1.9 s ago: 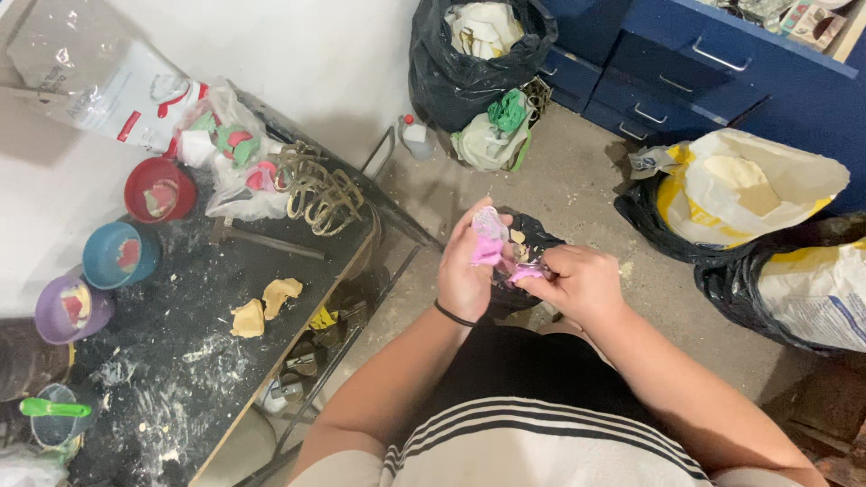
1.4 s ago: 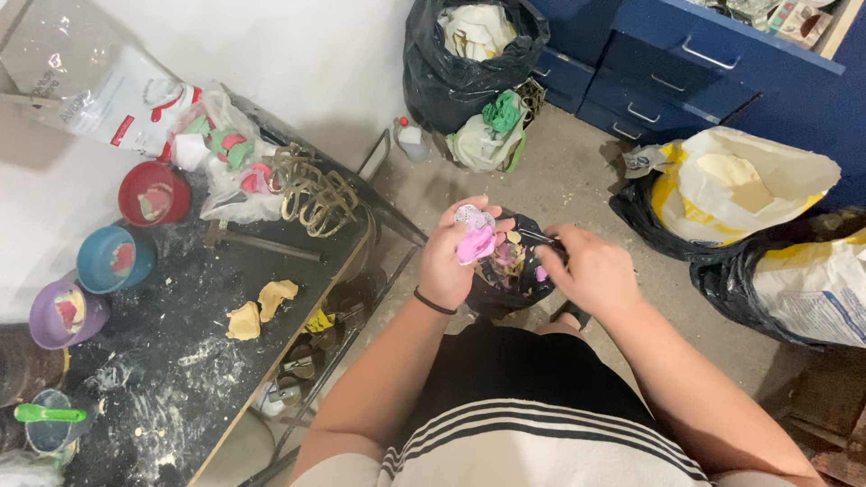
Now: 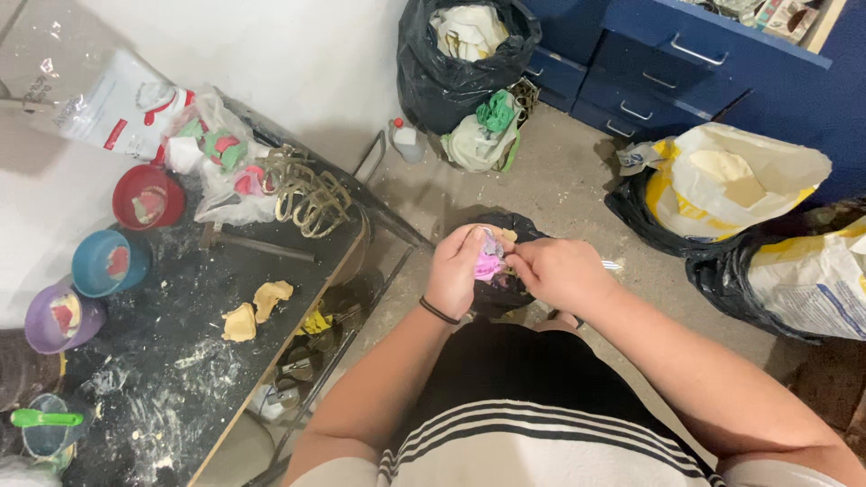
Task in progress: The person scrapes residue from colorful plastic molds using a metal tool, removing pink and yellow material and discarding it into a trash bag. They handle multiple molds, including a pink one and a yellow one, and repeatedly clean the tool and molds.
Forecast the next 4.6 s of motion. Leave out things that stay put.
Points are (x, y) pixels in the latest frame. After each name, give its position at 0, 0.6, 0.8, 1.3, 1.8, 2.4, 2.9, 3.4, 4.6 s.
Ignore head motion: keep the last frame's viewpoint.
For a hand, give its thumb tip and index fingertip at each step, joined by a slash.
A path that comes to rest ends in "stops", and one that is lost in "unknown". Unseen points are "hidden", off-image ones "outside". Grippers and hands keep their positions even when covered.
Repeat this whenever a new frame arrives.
perforated metal dental impression tray: (489, 254) (491, 244) (498, 242) (515, 238) (479, 217) (498, 230) (487, 232) (490, 225) (506, 237)
thin metal scraping tool: (568, 260) (569, 255) (571, 253) (570, 243) (557, 233) (566, 245) (511, 240) hidden (551, 227)
left hand: (485, 230)/(500, 230) (476, 215)/(499, 212) (481, 217)/(508, 215) (489, 212)/(519, 214) (453, 197)/(485, 192) (491, 204)/(512, 209) (467, 203)/(492, 205) (461, 200)/(483, 196) (505, 225)/(508, 214)
right hand: (512, 259)/(530, 272) (511, 251)/(540, 265) (499, 258)/(541, 263) (511, 257)/(554, 262) (527, 247)/(541, 226) (522, 252)/(532, 250) (497, 261)/(507, 272) (498, 256)/(523, 274) (529, 223)/(531, 217)

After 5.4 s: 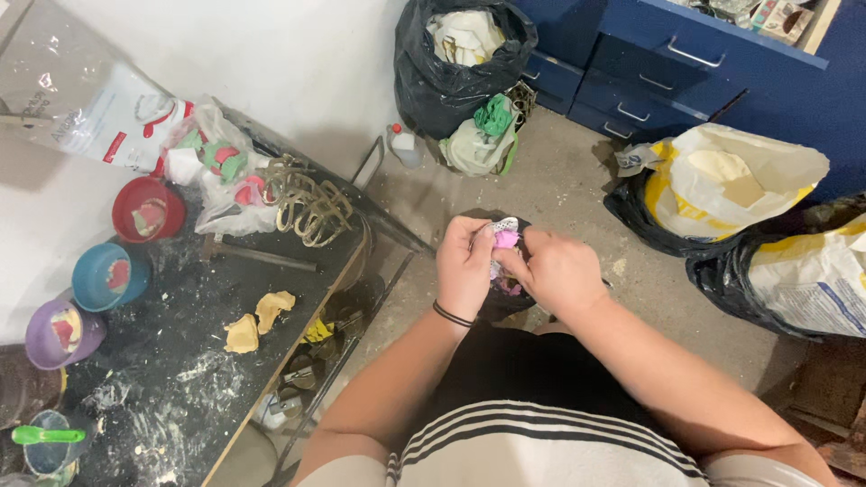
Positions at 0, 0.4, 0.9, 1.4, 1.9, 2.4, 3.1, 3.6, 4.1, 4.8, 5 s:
perforated metal dental impression tray: (502, 239) (506, 234) (484, 230) (505, 237) (508, 234) (501, 237) (503, 233) (510, 228) (502, 228) (511, 229) (495, 227)
thin metal scraping tool: (566, 262) (561, 248) (571, 252) (580, 252) (578, 249) (572, 241) (553, 223) (544, 227) (555, 232) stops
left hand: (487, 228)/(487, 224) (494, 225)/(493, 220) (473, 218)/(474, 209) (499, 233)/(501, 209) (506, 249)/(497, 211) (505, 240)/(495, 207) (505, 234)/(500, 218) (507, 236)/(503, 219) (496, 231)/(491, 215) (504, 233)/(498, 215) (491, 230)/(484, 211)
right hand: (500, 255)/(538, 257) (502, 249)/(532, 261) (528, 258)/(534, 243) (513, 244)/(551, 244) (513, 236)/(546, 244) (526, 239)/(551, 242) (535, 228)/(525, 226) (520, 237)/(517, 218) (533, 237)/(532, 237) (537, 231)/(542, 231) (533, 236)/(536, 230)

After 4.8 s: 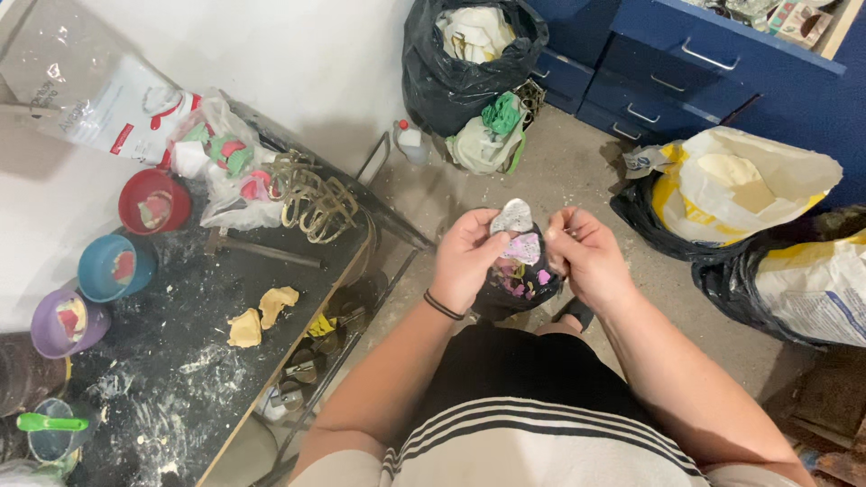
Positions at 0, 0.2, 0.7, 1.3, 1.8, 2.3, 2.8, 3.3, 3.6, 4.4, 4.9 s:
perforated metal dental impression tray: (517, 231) (501, 229) (507, 238) (503, 232) (505, 227) (488, 224) (489, 219) (488, 222) (483, 214) (493, 219) (507, 220)
thin metal scraping tool: (566, 239) (563, 239) (560, 248) (563, 260) (571, 256) (568, 238) (518, 237) (549, 223) (525, 224) (537, 225) (554, 228)
left hand: (510, 236)/(504, 217) (497, 232)/(491, 213) (501, 241)/(500, 221) (494, 233)/(493, 212) (489, 230)/(489, 213) (493, 238)/(488, 224) (481, 230)/(491, 197) (493, 234)/(500, 198) (487, 224)/(494, 193) (498, 235)/(509, 203) (504, 233)/(521, 205)
right hand: (543, 234)/(548, 234) (539, 239)/(542, 233) (516, 278)/(549, 245) (513, 271)/(542, 263) (516, 257)/(551, 262) (548, 234)/(553, 225) (522, 246)/(510, 237) (538, 217)/(534, 215) (521, 229)/(519, 227) (528, 241)/(526, 235) (551, 243)/(546, 233)

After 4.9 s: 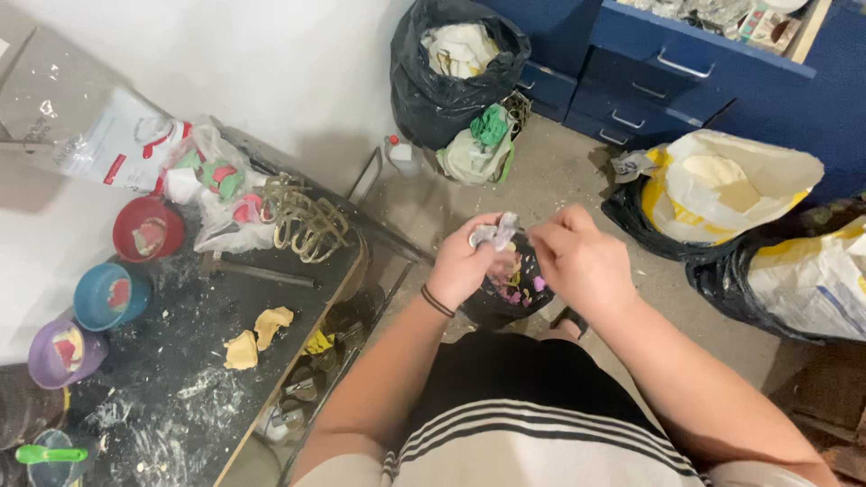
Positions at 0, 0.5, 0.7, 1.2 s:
perforated metal dental impression tray: (494, 233) (508, 262) (515, 263) (524, 238)
thin metal scraping tool: (539, 239) (576, 241) (558, 252) (580, 247)
left hand: (491, 246)/(506, 218) (521, 251)/(510, 238) (519, 246)/(514, 245) (516, 244)/(510, 235)
right hand: (537, 254)/(531, 244) (554, 246)/(559, 251) (536, 256)/(538, 268) (551, 253)/(554, 253)

